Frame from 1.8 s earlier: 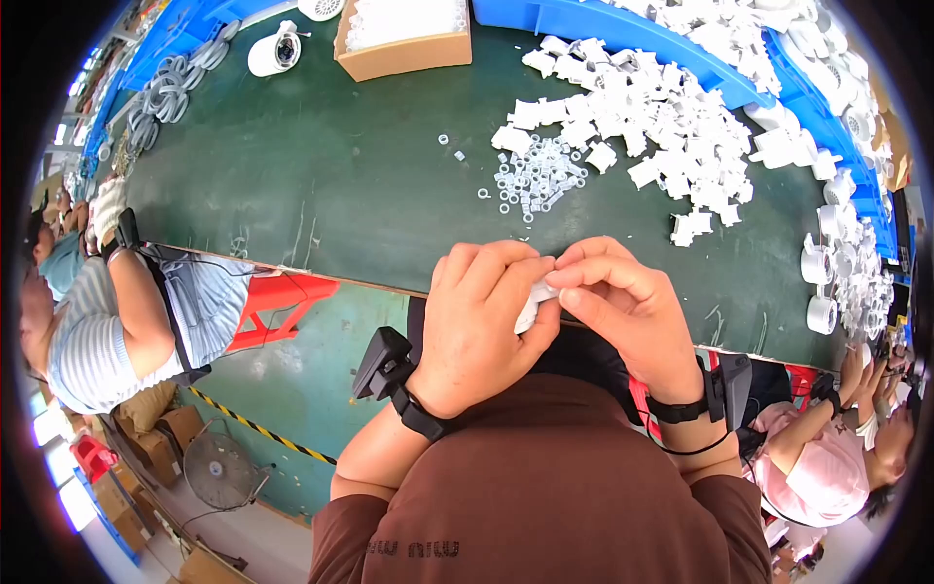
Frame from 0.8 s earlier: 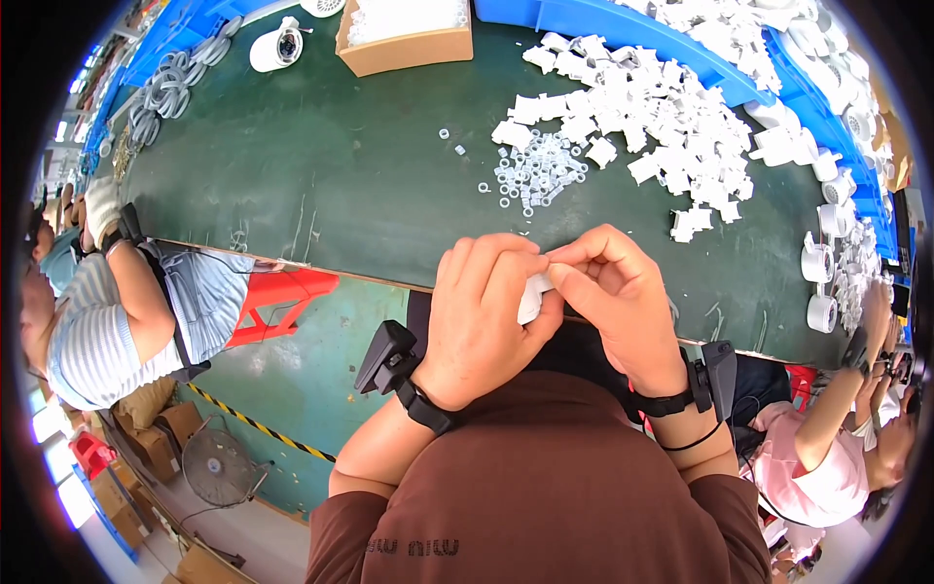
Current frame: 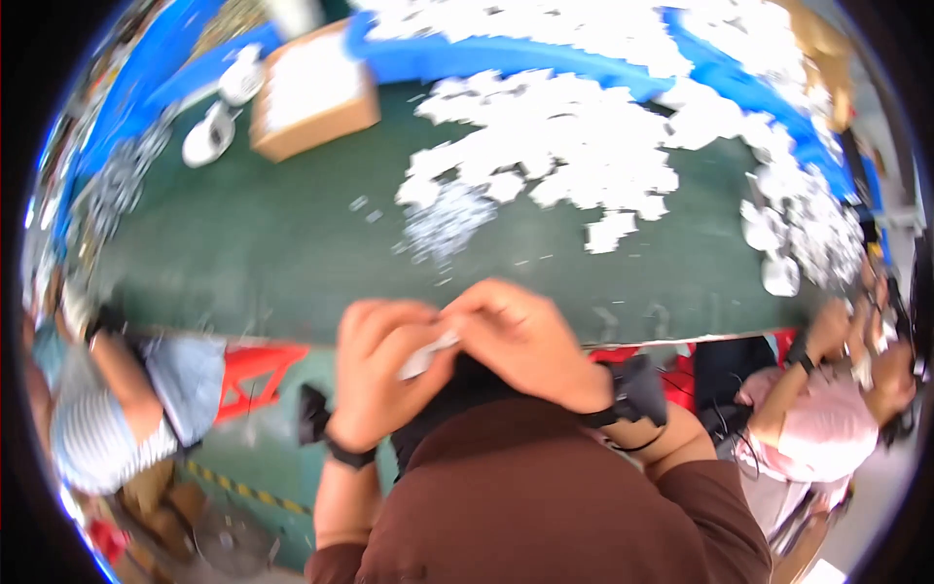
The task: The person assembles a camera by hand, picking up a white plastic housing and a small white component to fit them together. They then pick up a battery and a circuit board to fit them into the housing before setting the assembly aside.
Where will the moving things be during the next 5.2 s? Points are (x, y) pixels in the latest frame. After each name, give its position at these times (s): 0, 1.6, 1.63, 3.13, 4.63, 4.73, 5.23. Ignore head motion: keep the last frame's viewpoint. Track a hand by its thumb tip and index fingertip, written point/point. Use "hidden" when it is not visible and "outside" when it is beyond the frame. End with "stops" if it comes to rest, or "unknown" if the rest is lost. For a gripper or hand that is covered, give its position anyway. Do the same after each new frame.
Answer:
white camera housing: (423, 356) (133, 230) stops
white camera housing: (760, 231) (424, 327) (424, 328) (465, 351) (418, 329) (417, 330) (428, 336)
small white plastic cover: (601, 237) (601, 237) (601, 237) (593, 235) (460, 313) stops
left hand: (437, 346)/(434, 331) (450, 332)/(406, 282) (451, 332)/(408, 284) (466, 327)/(469, 319) (438, 323)/(445, 280) (436, 326)/(445, 282) (465, 333)/(455, 296)
right hand: (458, 322)/(447, 316) (473, 372)/(449, 298) (476, 368)/(454, 295) (586, 238)/(594, 214) (465, 337)/(457, 294) (464, 337)/(459, 297) (472, 334)/(468, 299)

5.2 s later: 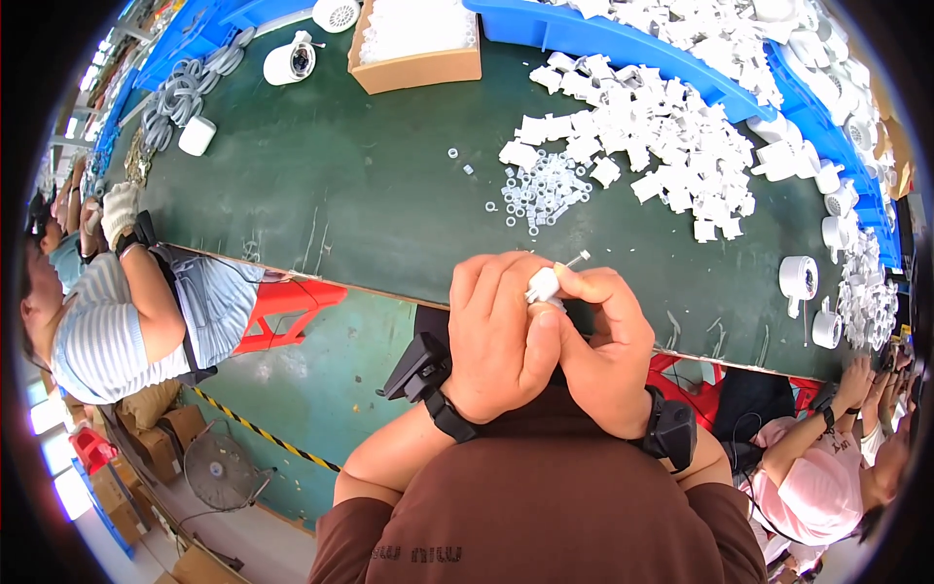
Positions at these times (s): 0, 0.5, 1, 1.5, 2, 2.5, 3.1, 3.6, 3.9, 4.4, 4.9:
white camera housing: (537, 299) (523, 305) (523, 318) (539, 315) (553, 316) (560, 315) (340, 196) (230, 100) stops
white camera housing: (798, 277) (798, 277) (798, 277) (798, 277) (798, 277) (798, 277) (798, 277) (666, 287) (533, 301) (513, 318) (520, 308)
small white plastic cover: (544, 283) (539, 285) (546, 301) (560, 299) (562, 301) (578, 292) hidden hidden hidden hidden hidden
left hand: (551, 307)/(547, 268) (544, 301)/(547, 270) (543, 310)/(550, 282) (550, 310)/(553, 278) (556, 311)/(560, 281) (565, 303)/(569, 290) (370, 233)/(359, 188) (572, 332)/(574, 269) (555, 335)/(546, 247) (523, 325)/(533, 269) (525, 294)/(527, 276)
right hand: (551, 311)/(559, 273) (566, 300)/(558, 281) (666, 214)/(669, 204) (621, 284)/(613, 270) (580, 305)/(574, 291) (594, 293)/(583, 276) (734, 264)/(752, 253) (666, 319)/(693, 260) (598, 327)/(614, 256) (558, 327)/(547, 309) (552, 295)/(553, 284)

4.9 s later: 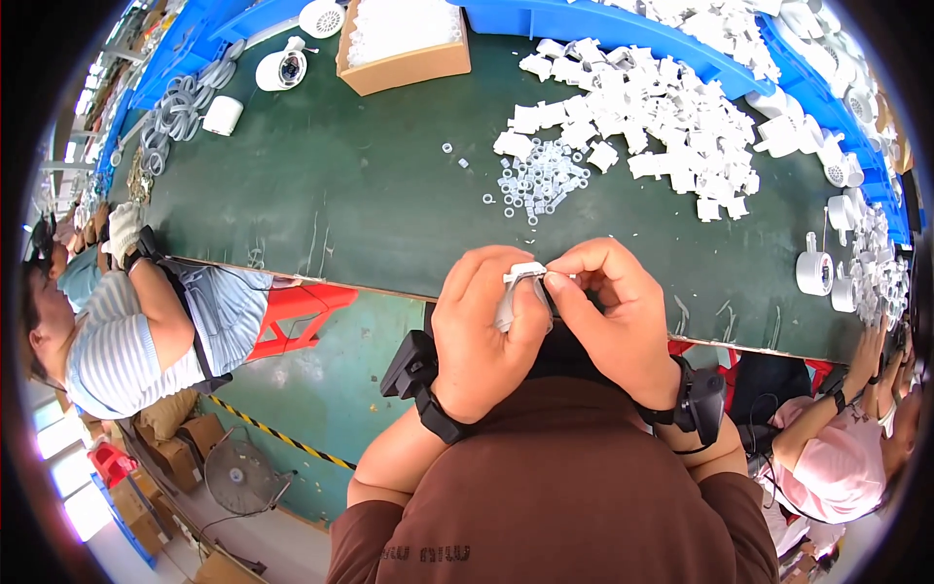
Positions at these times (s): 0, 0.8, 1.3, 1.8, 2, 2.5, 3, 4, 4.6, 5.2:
white camera housing: (521, 299) (523, 303) (521, 305) (520, 303) (520, 299) (519, 303) (518, 306) (558, 355) (539, 326) (545, 294)
small white plastic cover: hidden hidden (686, 241) (686, 241) (686, 241) (686, 241) (686, 242) (573, 302) (611, 283) (563, 287)
left hand: (526, 285)/(527, 267) (535, 284)/(530, 274) (534, 285)/(529, 275) (535, 283)/(529, 272) (533, 279)/(530, 268) (529, 283)/(527, 272) (526, 282)/(526, 275) (570, 314)/(593, 312) (541, 296)/(553, 290) (542, 296)/(549, 250)
right hand: (554, 285)/(554, 274) (620, 174)/(618, 164) (581, 196)/(566, 174) (589, 203)/(592, 189) (591, 200)/(594, 187) (676, 175)/(670, 164) (693, 253)/(686, 233) (601, 315)/(583, 285) (600, 310)/(599, 255) (564, 318)/(563, 265)

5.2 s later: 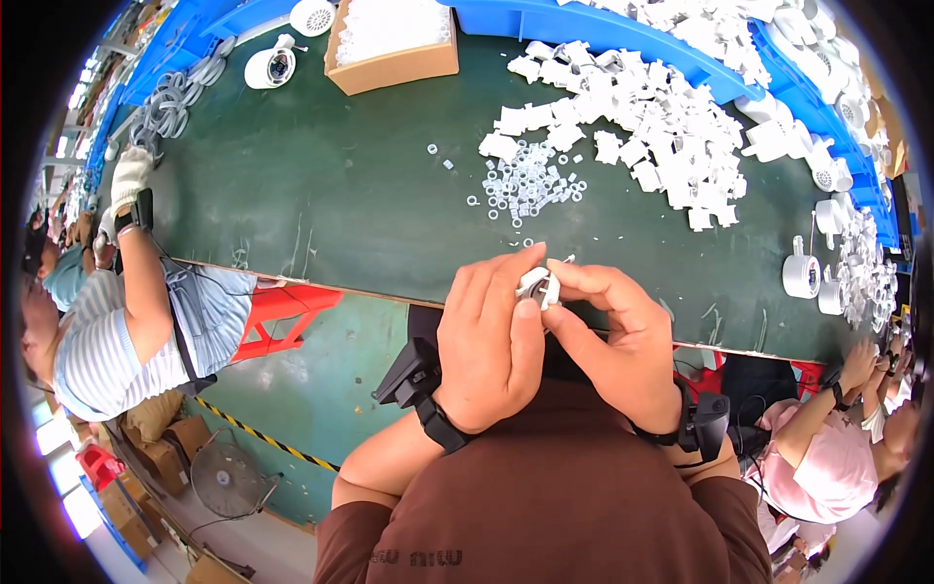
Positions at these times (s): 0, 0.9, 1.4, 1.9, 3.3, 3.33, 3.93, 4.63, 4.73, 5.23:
white camera housing: (531, 296) (467, 302) (528, 321) (528, 321) (330, 115) stops
white camera housing: (801, 274) (801, 274) (801, 274) (801, 274) (732, 270) (715, 275) (543, 313) (542, 319) stops
small white plastic cover: (550, 289) (481, 278) (543, 301) (536, 307) hidden hidden hidden hidden hidden hidden
small white plastic cover: hidden hidden hidden hidden hidden hidden (702, 219) (702, 219) (702, 219) (679, 232)
small translucent ring: (528, 242) (528, 242) (569, 289) hidden hidden hidden hidden hidden hidden hidden
left hand: (528, 298)/(536, 251) (489, 293)/(483, 252) (541, 314)/(540, 285) (538, 310)/(535, 287) (498, 290)/(509, 264) (521, 305)/(537, 280) (546, 318)/(548, 266) (539, 302)/(545, 289) (539, 301)/(542, 289) (543, 302)/(550, 297)
right hand: (551, 321)/(550, 267) (549, 257)/(546, 246) (581, 286)/(573, 272) (554, 302)/(545, 291) (727, 287)/(757, 251) (703, 296)/(736, 250) (575, 322)/(573, 299) (581, 308)/(578, 295) (642, 274)/(642, 263) (674, 253)/(674, 221)

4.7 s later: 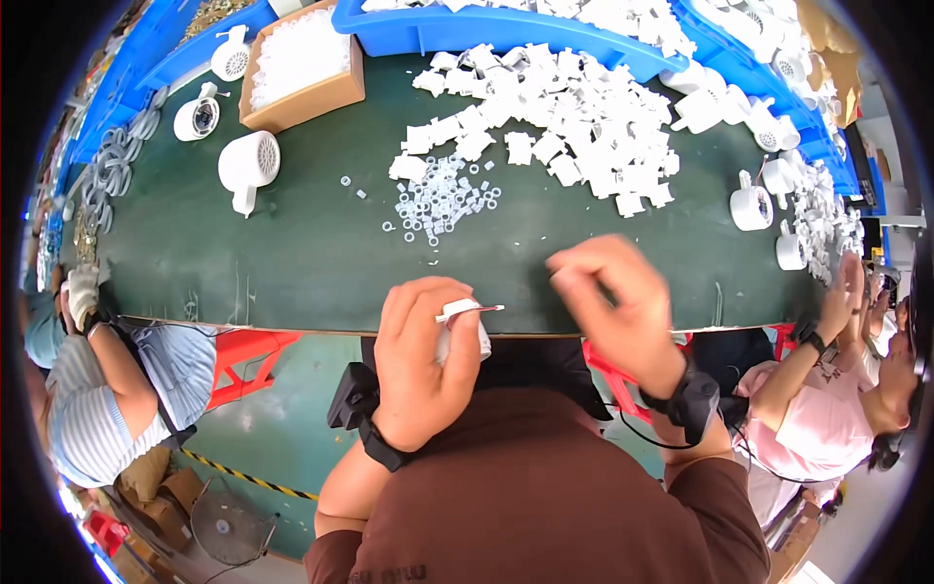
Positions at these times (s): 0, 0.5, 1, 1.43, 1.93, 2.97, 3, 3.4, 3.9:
white camera housing: (463, 334) (465, 340) (444, 332) (446, 312) (451, 327) (464, 333) (464, 332) (467, 330) (460, 332)
small white plastic cover: (629, 204) (607, 223) (521, 283) (472, 303) (459, 304) (485, 314) (485, 313) (479, 317) (477, 312)
small translucent ring: hidden hidden hidden hidden hidden (519, 266) (516, 288) hidden hidden
left hand: (469, 315)/(469, 303) (472, 316)/(480, 309) (458, 306)/(467, 296) (457, 311)/(462, 270) (478, 323)/(472, 285) (484, 322)/(488, 293) (485, 322)/(488, 292) (486, 324)/(481, 294) (482, 319)/(476, 306)
right hand: (574, 271)/(572, 260) (610, 243)/(604, 211) (526, 312)/(514, 263) (481, 328)/(479, 285) (485, 326)/(482, 295) (531, 267)/(519, 253) (528, 281)/(516, 268) (508, 317)/(496, 302) (503, 303)/(488, 291)

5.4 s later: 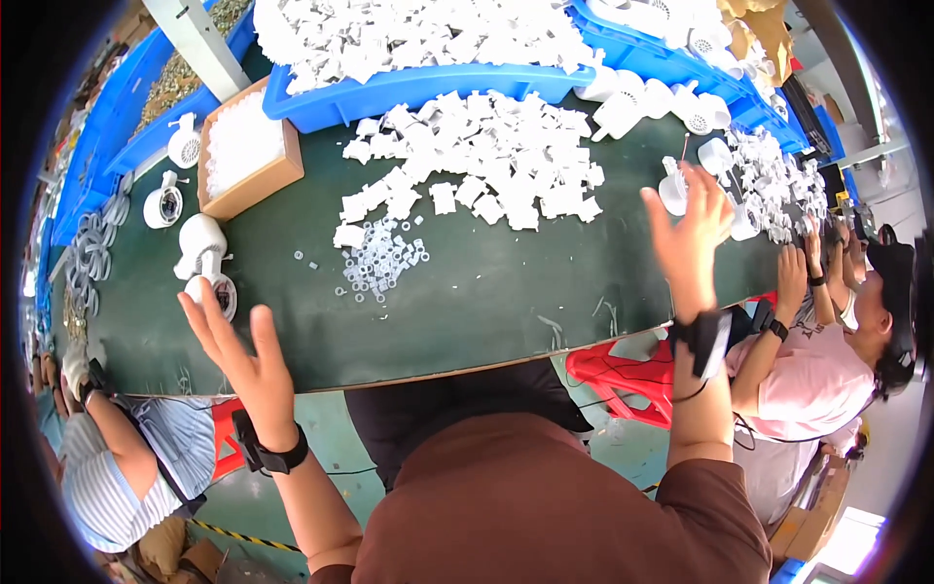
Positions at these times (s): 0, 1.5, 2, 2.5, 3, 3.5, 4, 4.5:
white camera housing: (677, 191) (416, 361) (411, 374) (433, 383) (395, 376) (393, 360) (402, 360) (401, 376)
small white plastic cover: hidden (515, 222) (513, 223) (461, 312) (427, 343) (396, 359) stops
left hand: (258, 309)/(211, 278) (417, 357)/(416, 342) (410, 354)/(414, 347) (426, 356)/(440, 351) (403, 361)/(403, 346) (394, 362)/(393, 324) (400, 365)/(404, 330) (416, 364)/(402, 341)
right hand: (648, 195)/(679, 174) (440, 351)/(431, 344) (518, 246)/(516, 221) (486, 313)/(468, 285) (452, 360)/(429, 318) (425, 373)/(410, 332) (421, 371)/(411, 335) (427, 361)/(417, 332)

